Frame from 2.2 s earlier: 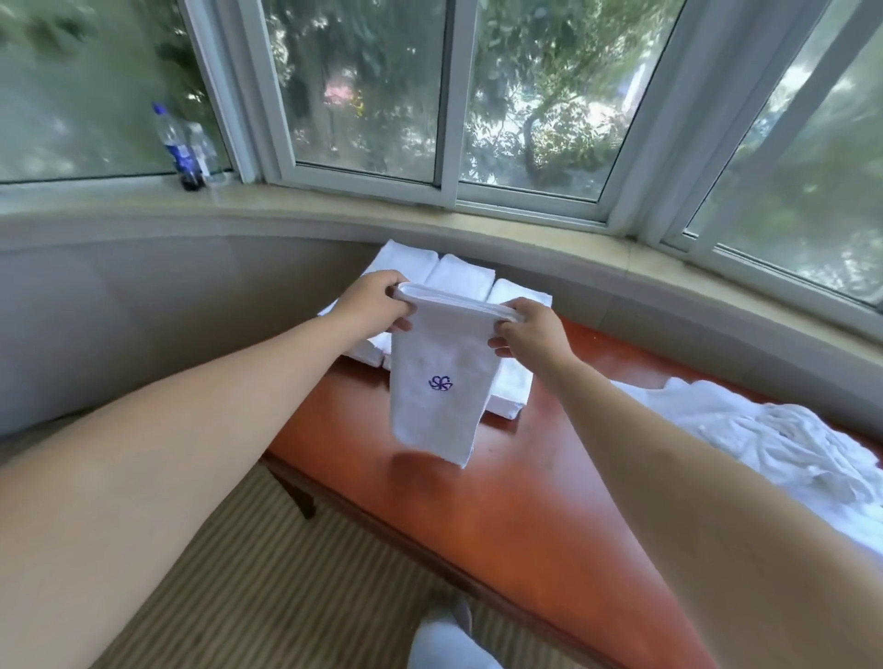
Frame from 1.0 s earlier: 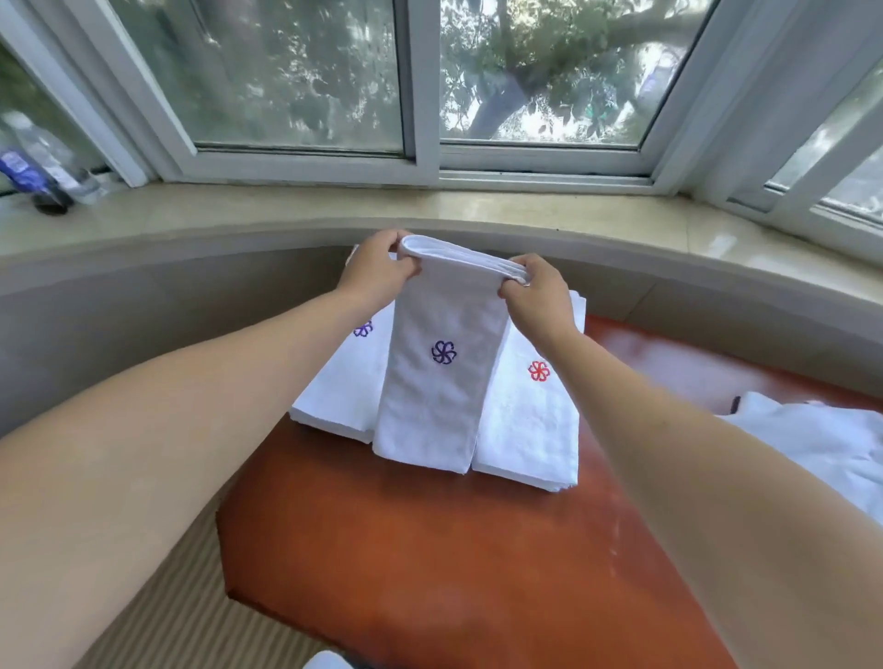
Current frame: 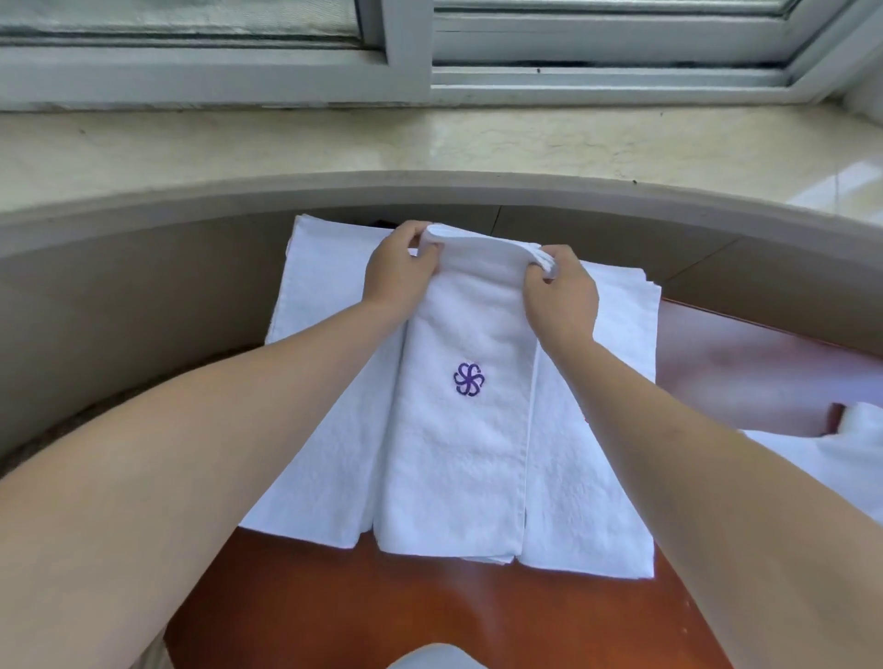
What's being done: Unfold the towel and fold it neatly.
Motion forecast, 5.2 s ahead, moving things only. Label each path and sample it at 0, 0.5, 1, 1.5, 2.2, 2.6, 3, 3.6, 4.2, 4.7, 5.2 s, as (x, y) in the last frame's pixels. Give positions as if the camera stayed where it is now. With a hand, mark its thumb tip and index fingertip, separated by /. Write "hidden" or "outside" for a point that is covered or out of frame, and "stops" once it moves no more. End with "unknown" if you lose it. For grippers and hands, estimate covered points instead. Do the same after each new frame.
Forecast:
left hand: (436, 239)/(439, 237) (445, 351)/(467, 315) (409, 526)/(427, 465) (429, 664)/(437, 589) outside outside outside outside outside outside outside
right hand: (543, 269)/(534, 262) (480, 365)/(488, 321) (473, 530)/(478, 465) outside/(518, 622) outside outside outside outside outside outside outside

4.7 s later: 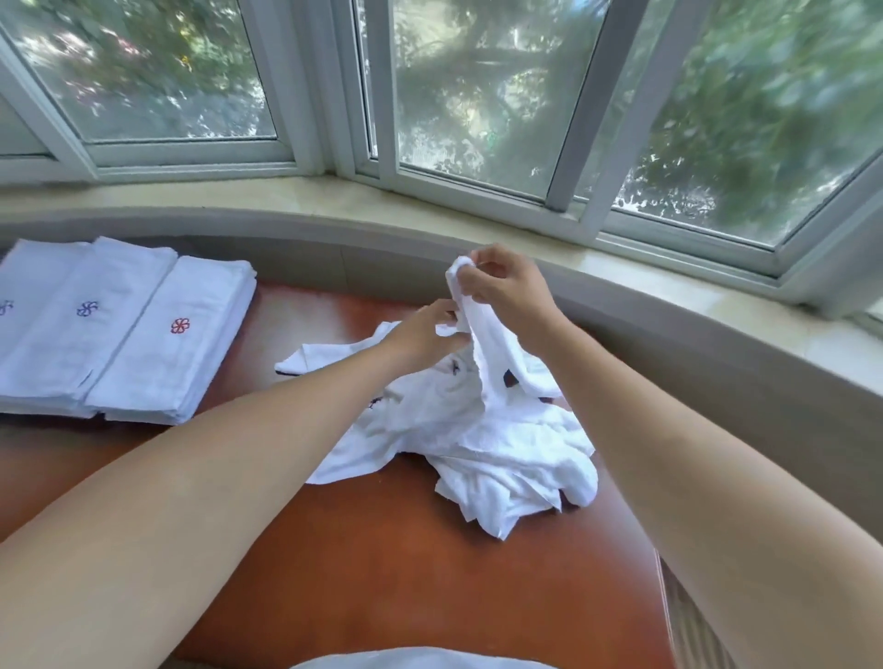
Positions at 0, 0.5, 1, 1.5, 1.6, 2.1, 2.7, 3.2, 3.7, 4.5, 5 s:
white towel with red flower: (490, 352) (422, 325) (303, 305) (314, 449) (294, 462) (175, 369) (202, 460) (91, 434) (210, 459) (262, 467) (288, 465)
left hand: (473, 338)/(466, 318) (319, 302)/(338, 310) (125, 226)/(144, 208) (170, 539)/(172, 515) (128, 560)/(152, 514) outside outside outside outside (129, 440)/(126, 441) (166, 578)/(184, 578)
right hand: (462, 273)/(463, 273) (482, 257)/(494, 247) (372, 250)/(378, 247) (361, 524)/(369, 501) (341, 508)/(345, 490) (229, 293)/(215, 304) (206, 424)/(225, 424) (77, 305)/(61, 300) (220, 248)/(226, 259) (348, 410)/(342, 411) (386, 525)/(370, 522)

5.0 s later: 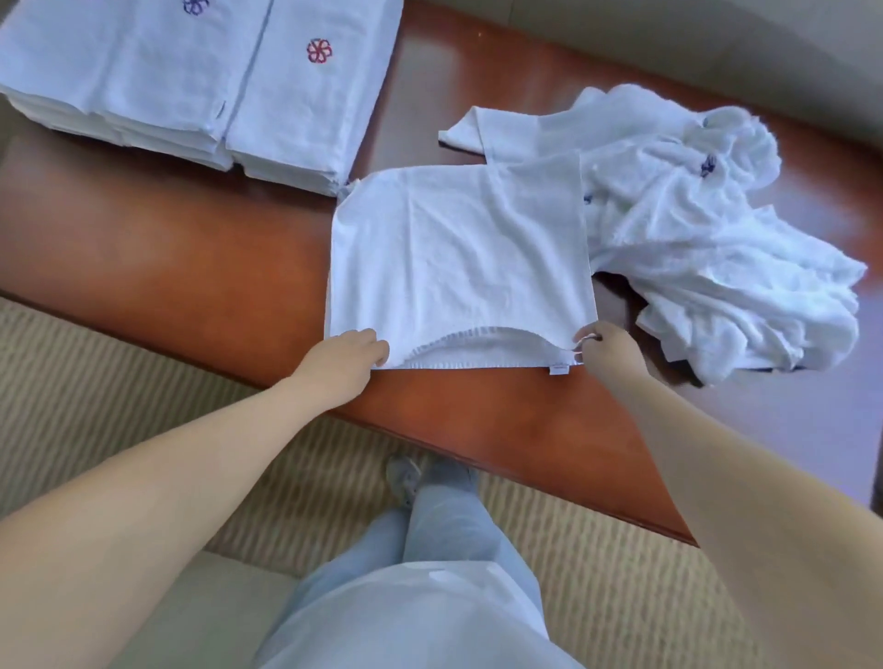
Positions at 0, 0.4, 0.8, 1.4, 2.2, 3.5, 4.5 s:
white towel with red flower: (462, 265) (463, 267) (462, 265) (458, 264) (457, 238) (427, 267) (426, 292)
left hand: (357, 360)/(373, 363) (348, 362)/(328, 352) (339, 353)/(326, 359) (334, 352)/(326, 354) (293, 291)/(300, 273) (150, 220)/(170, 207) (189, 276)/(188, 281)
right hand: (593, 350)/(572, 344) (579, 364)/(590, 343) (589, 353)/(585, 354) (573, 361)/(574, 361) (621, 302)/(613, 274) (712, 156)/(695, 138) (691, 256)/(679, 269)

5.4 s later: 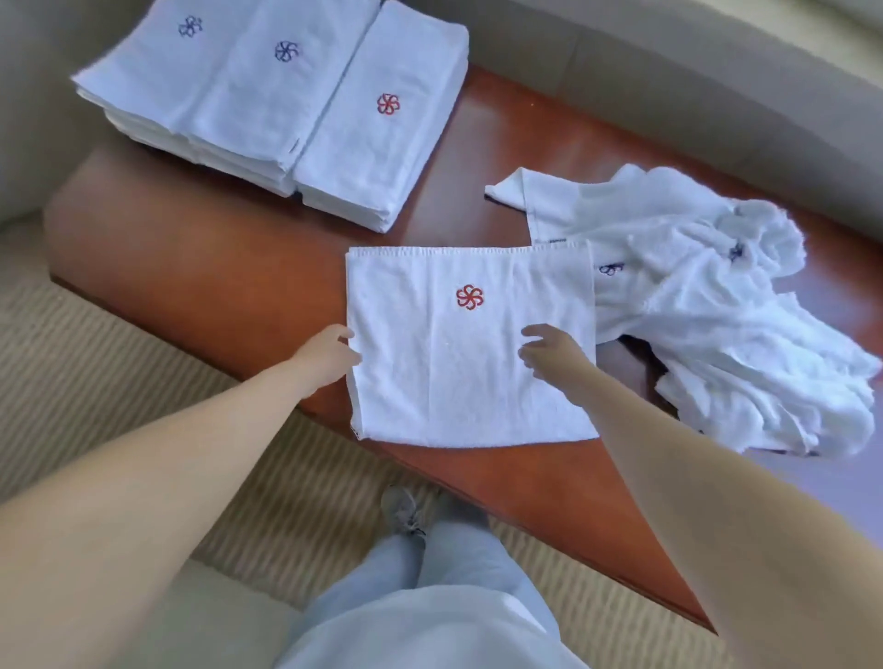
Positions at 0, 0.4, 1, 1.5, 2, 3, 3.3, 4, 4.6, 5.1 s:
white towel with red flower: (469, 345) (467, 345) (467, 346) (468, 348) (467, 350) (469, 348) (471, 348) (491, 335) (474, 358) (465, 297)
left hand: (357, 356)/(351, 336) (368, 434)/(348, 425) (360, 437)/(364, 433) (379, 432)/(377, 426) (344, 433)/(345, 427) (353, 435)/(345, 432) (352, 438)/(350, 436) (312, 353)/(319, 334) (263, 204)/(257, 213) (348, 214)/(346, 212)
right hand: (523, 356)/(520, 338) (444, 419)/(426, 410) (437, 438)/(419, 427) (432, 442)/(417, 433) (427, 444)/(415, 431) (570, 436)/(581, 417) (579, 421)/(584, 427) (651, 384)/(641, 371) (732, 263)/(717, 288) (618, 258)/(605, 250)

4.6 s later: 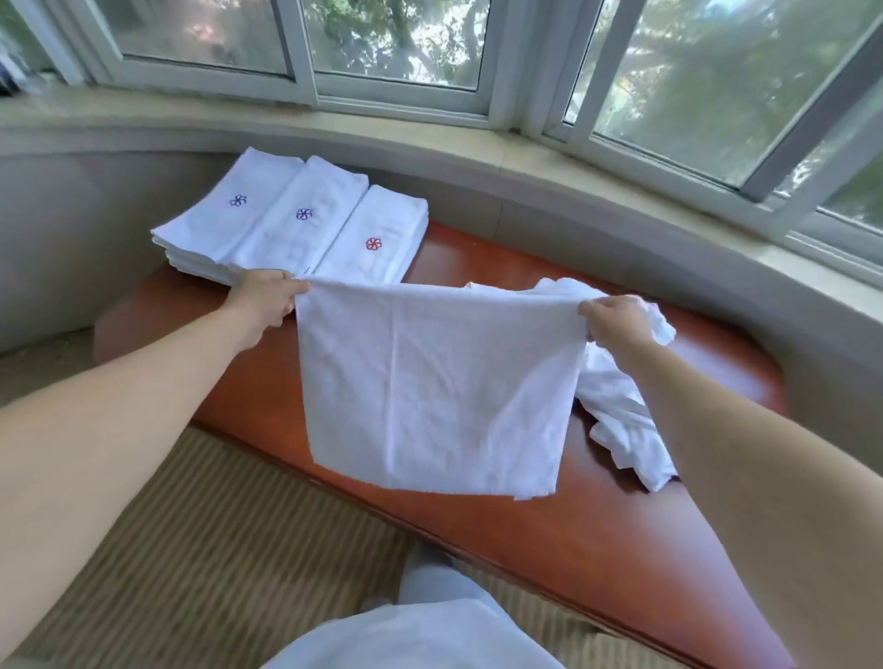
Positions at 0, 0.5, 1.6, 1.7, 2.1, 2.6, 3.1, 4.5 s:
white towel with red flower: (439, 386) (433, 363) (431, 406) (430, 405) (428, 383) (430, 403) (426, 404) (466, 417)
left hand: (305, 290)/(300, 295) (348, 307)/(346, 307) (334, 420)/(334, 412) (337, 419)/(338, 410) (339, 344)/(344, 336) (325, 413)/(336, 415) (412, 396)/(412, 375) (509, 379)/(512, 383)
right hand: (585, 314)/(582, 329) (537, 330)/(527, 325) (521, 434)/(520, 427) (521, 437)/(519, 428) (535, 363)/(534, 356) (528, 437)/(516, 433) (431, 399)/(433, 377) (519, 425)/(531, 424)

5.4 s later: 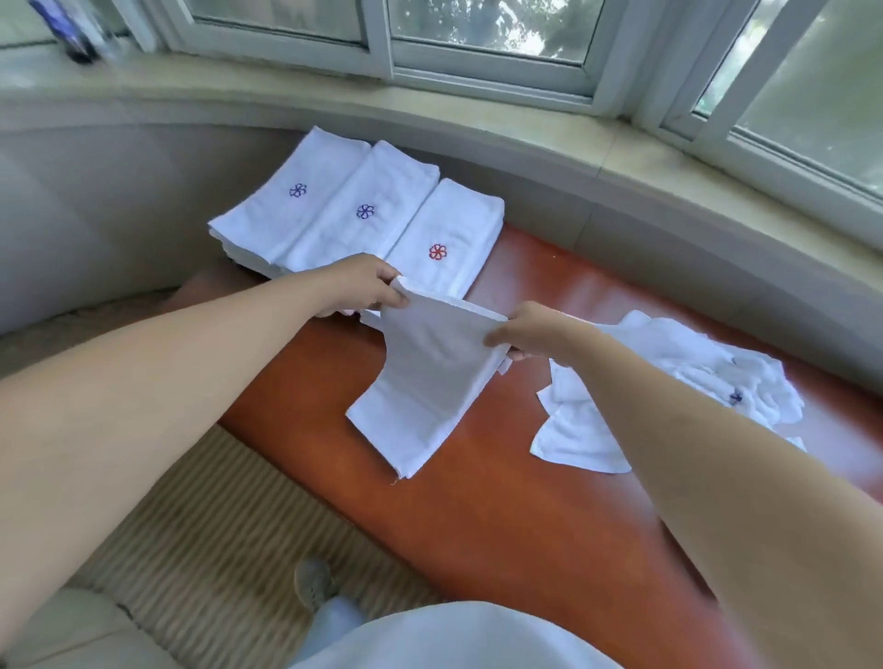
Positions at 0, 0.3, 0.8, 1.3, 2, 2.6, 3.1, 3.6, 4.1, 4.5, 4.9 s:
white towel with red flower: (430, 372) (302, 326) (222, 291) (349, 408) (365, 416) (340, 398) (327, 346) (348, 254) (405, 200) (428, 234) (438, 250)
left hand: (403, 310)/(392, 308) (264, 246)/(262, 248) (181, 328)/(179, 308) (385, 506)/(388, 499) (281, 385)/(264, 385) (274, 354)/(274, 351) (293, 281)/(294, 274) (329, 172)/(330, 167) (409, 112)/(411, 99) (436, 158)/(438, 151) (449, 168)/(455, 162)
right hand: (493, 344)/(500, 352) (377, 262)/(388, 256) (299, 267)/(286, 271) (448, 455)/(436, 452) (352, 356)/(363, 336) (328, 332)/(336, 334) (374, 291)/(373, 283) (417, 218)/(408, 204) (466, 156)/(456, 142) (481, 189)/(473, 179) (494, 202)/(494, 209)

